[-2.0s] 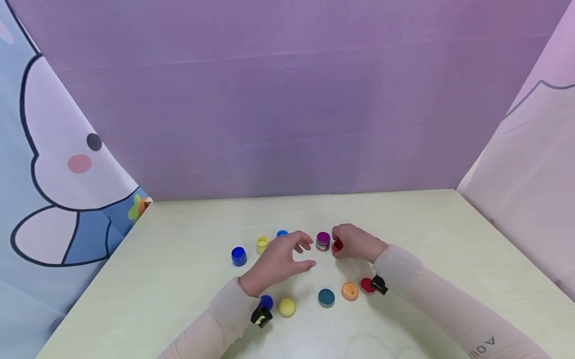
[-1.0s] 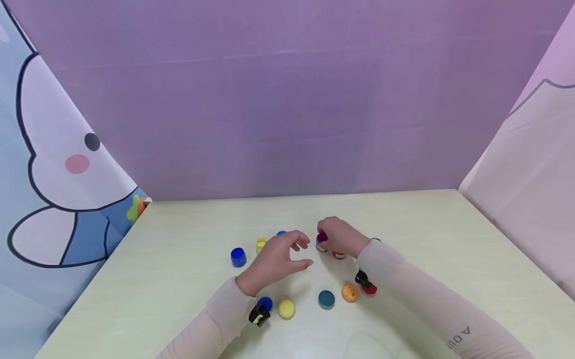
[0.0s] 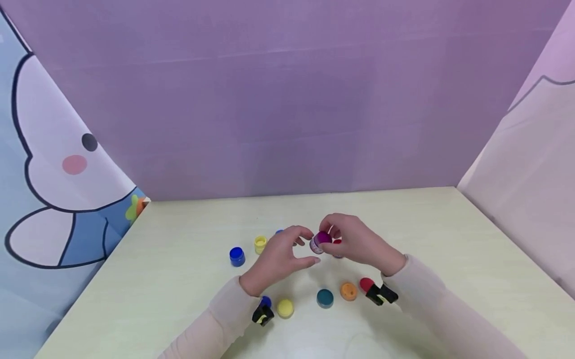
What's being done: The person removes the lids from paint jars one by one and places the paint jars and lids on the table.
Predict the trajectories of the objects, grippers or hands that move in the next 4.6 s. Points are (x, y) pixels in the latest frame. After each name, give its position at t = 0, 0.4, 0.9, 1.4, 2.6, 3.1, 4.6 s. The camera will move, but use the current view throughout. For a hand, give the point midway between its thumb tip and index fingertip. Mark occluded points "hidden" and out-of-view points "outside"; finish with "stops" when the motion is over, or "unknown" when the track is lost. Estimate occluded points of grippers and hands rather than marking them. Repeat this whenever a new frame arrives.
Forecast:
purple jar lid: (323, 238) (319, 239) (320, 241) (321, 243) (324, 249) (320, 245) (323, 250)
left hand: (314, 249) (317, 249) (319, 252) (319, 255) (321, 260) (318, 256) (321, 260)

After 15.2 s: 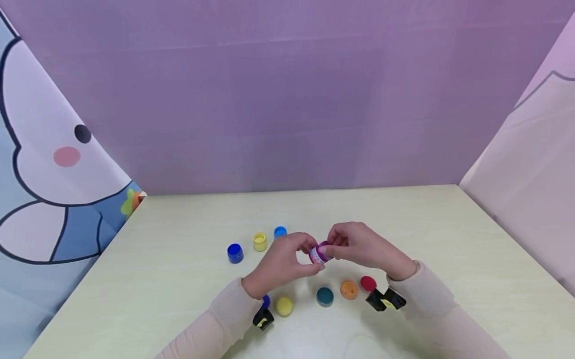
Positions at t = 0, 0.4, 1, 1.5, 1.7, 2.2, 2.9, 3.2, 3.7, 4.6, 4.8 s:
purple jar lid: (324, 248) (327, 248) (325, 248) (325, 247) (326, 247) (338, 240) (357, 253) (356, 259) (354, 262) (357, 266) (357, 266)
right hand: (324, 252) (324, 253) (323, 253) (323, 251) (324, 251) (334, 245) (352, 257) (352, 263) (352, 265) (331, 231) (320, 239)

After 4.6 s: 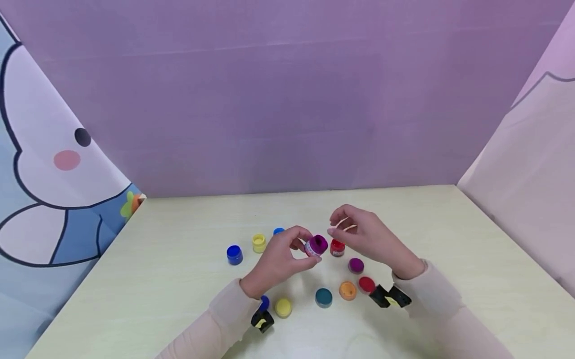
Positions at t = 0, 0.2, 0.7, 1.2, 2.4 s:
left hand: (316, 251) (318, 252) (317, 252) (316, 252) (304, 238)
right hand: (329, 231) (319, 239) (313, 249) (313, 251) (312, 239)

